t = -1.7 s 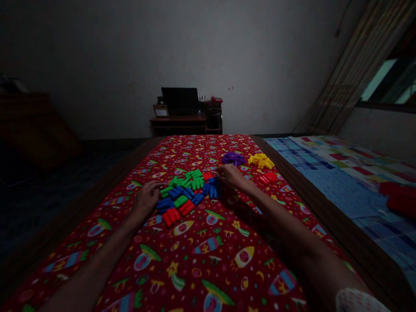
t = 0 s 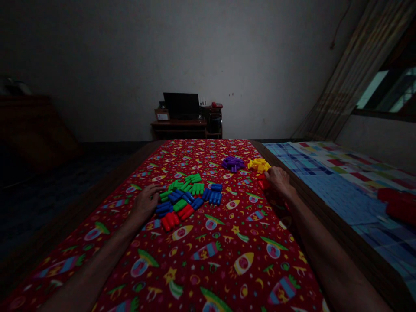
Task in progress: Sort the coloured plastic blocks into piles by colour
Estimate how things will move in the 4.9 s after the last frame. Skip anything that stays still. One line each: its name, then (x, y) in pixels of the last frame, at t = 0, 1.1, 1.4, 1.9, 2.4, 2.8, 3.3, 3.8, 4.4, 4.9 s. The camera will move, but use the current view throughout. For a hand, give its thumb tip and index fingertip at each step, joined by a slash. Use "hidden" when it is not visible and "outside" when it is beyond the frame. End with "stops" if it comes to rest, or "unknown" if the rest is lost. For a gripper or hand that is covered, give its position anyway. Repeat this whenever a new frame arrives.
red plastic block: (186, 212) (222, 192) (264, 184) (263, 184) (263, 185) (263, 185) hidden hidden hidden hidden
red plastic block: (170, 221) (170, 221) (170, 221) (170, 221) (170, 221) (166, 219) (273, 184) (273, 184) hidden hidden
red plastic block: hidden hidden hidden hidden hidden hidden hidden hidden (197, 197) (201, 187)
green plastic block: (180, 205) (180, 205) (180, 205) (180, 205) (188, 208) (193, 209) (191, 214) stops
right hand: (266, 173)/(268, 175) (221, 199)/(214, 184) (267, 182)/(265, 170) (253, 184)/(248, 177) (178, 225)/(174, 217) (169, 233)/(166, 229) (245, 187)/(241, 177) (236, 190)/(233, 188) (201, 201)/(205, 196) (210, 188)/(206, 188)

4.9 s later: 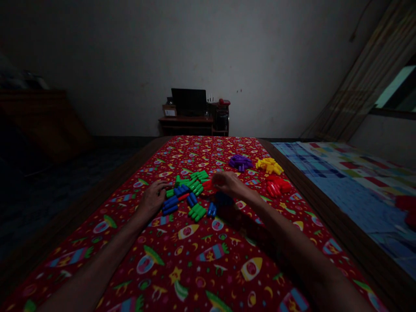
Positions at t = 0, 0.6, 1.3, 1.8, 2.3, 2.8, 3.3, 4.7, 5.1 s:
red plastic block: (208, 185) (242, 183) (276, 181) hidden hidden hidden hidden hidden hidden
red plastic block: hidden (196, 198) (196, 196) (211, 205) (286, 184) hidden hidden hidden hidden
red plastic block: (183, 197) (183, 197) (183, 197) (183, 197) (183, 197) (183, 197) hidden (218, 182) (282, 193)
left hand: (166, 190)/(173, 188) (195, 197)/(196, 196) (194, 197)/(195, 195) (209, 211)/(212, 205) (171, 184)/(176, 181) (168, 186)/(173, 182) (169, 188)/(173, 180) (182, 191)/(183, 190) (179, 189)/(182, 184)
right hand: (217, 186)/(213, 186) (206, 194)/(204, 192) (277, 174)/(271, 173) (216, 210)/(211, 205) (284, 175)/(283, 181) (227, 181)/(225, 186) (186, 195)/(183, 197) (224, 184)/(225, 184) (283, 191)/(285, 192)

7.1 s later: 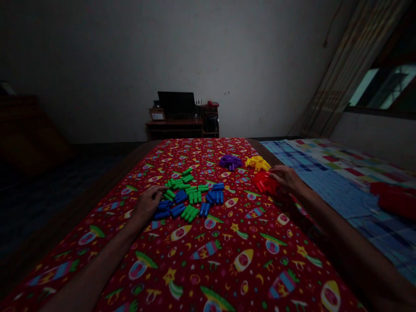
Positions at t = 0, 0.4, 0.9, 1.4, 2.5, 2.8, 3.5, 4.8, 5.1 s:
green plastic block: (203, 188) (203, 188) (204, 188) (204, 189) (219, 179) hidden hidden hidden hidden
green plastic block: hidden hidden hidden hidden (191, 198) (191, 198) (227, 177) (224, 182) hidden
green plastic block: hidden hidden hidden hidden (195, 206) (195, 206) (195, 206) (225, 179) (231, 179)
bunch of blue plastic blocks: (167, 210) (167, 210) (167, 210) (166, 217) (165, 230) stops
left hand: (162, 192)/(168, 191) (161, 193)/(167, 190) (157, 188)/(163, 181) (167, 188)/(174, 184) (184, 198)/(187, 195) (182, 194)/(183, 190) (177, 191)/(184, 188) (183, 202)/(183, 198) (180, 202)/(175, 208)
right hand: (269, 174)/(267, 174) (248, 167)/(244, 168) (182, 166)/(184, 173) (207, 175)/(208, 184) (221, 181)/(223, 185) (221, 177)/(220, 175) (230, 177)/(223, 175) (227, 177)/(225, 174) (204, 188)/(204, 193)

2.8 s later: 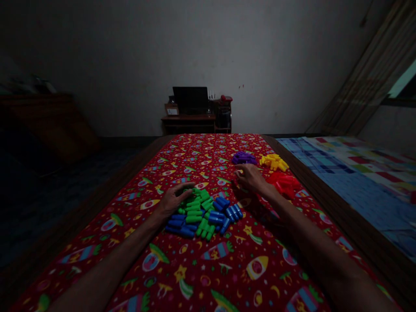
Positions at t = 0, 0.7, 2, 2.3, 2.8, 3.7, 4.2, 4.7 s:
green plastic block: (203, 194) (241, 175) (237, 180) hidden hidden hidden hidden hidden
green plastic block: (207, 204) (207, 204) (239, 177) (245, 178) (245, 178) hidden hidden hidden
green plastic block: hidden hidden (180, 211) (180, 211) (180, 211) (191, 191) (243, 179) hidden
green plastic block: (194, 217) (194, 217) (194, 217) (194, 217) (194, 217) (194, 217) (201, 219) (201, 195)
left hand: (194, 190)/(195, 185) (190, 187)/(196, 184) (195, 197)/(196, 193) (192, 198)/(188, 203) (194, 198)/(194, 188) (194, 195)/(196, 185) (199, 221)/(202, 210) (203, 202)/(202, 192)
right hand: (234, 175)/(233, 172) (243, 175)/(237, 172) (241, 175)/(238, 172) (216, 185)/(216, 191) (205, 198)/(201, 193) (219, 178)/(221, 184) (250, 181)/(245, 183) (228, 177)/(227, 179)

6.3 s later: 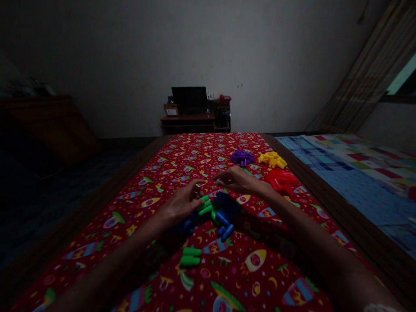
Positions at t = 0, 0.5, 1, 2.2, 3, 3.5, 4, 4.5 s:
green plastic block: (205, 205) (208, 195) (247, 176) hidden hidden hidden hidden hidden
green plastic block: (191, 257) (191, 257) hidden (233, 179) hidden hidden hidden hidden
green plastic block: (211, 208) (211, 208) (211, 208) (208, 206) (247, 175) hidden hidden hidden
green plastic block: hidden hidden (220, 212) (220, 212) (220, 212) (216, 209) (233, 170) (240, 174)
left hand: (204, 202)/(206, 186) (207, 190)/(203, 186) (196, 258)/(216, 242) (211, 208)/(215, 193) (220, 217)/(223, 211) (211, 215)/(213, 208) (202, 188)/(204, 179) (199, 187)/(203, 185)
right hand: (217, 185)/(214, 186) (211, 191)/(207, 190) (247, 167)/(251, 172) (240, 174)/(233, 174) (249, 170)/(245, 173) (226, 192)/(225, 199) (238, 169)/(231, 166) (244, 161)/(245, 166)

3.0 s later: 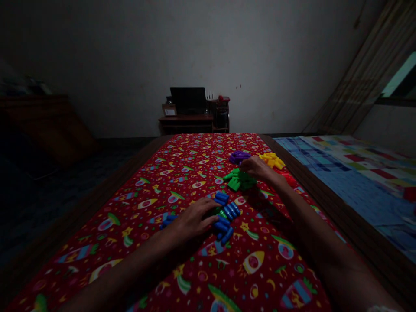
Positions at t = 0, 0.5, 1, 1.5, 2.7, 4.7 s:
green plastic block: (223, 214) (213, 211) (231, 171) (239, 175) hidden hidden
blue plastic block: (222, 198) (222, 198) (222, 198) (222, 198) (216, 199) (278, 204)
blue plastic block: (231, 211) (231, 211) (231, 211) (231, 211) (218, 206) hidden
blue plastic block: (193, 216) (193, 216) (193, 216) (193, 216) (206, 190) (207, 198)
bunch of blue plastic blocks: (173, 225) (173, 225) (173, 225) (173, 225) (200, 211) (194, 215)
left hand: (218, 218)/(222, 213) (209, 216)/(211, 210) (200, 189)/(202, 180) (197, 189)/(202, 186) (202, 190)/(206, 181) (202, 198)/(205, 194)
right hand: (248, 171)/(244, 174) (225, 193)/(223, 200) (236, 169)/(229, 167) (243, 162)/(243, 167) (213, 212)/(209, 195) (240, 206)/(237, 204)

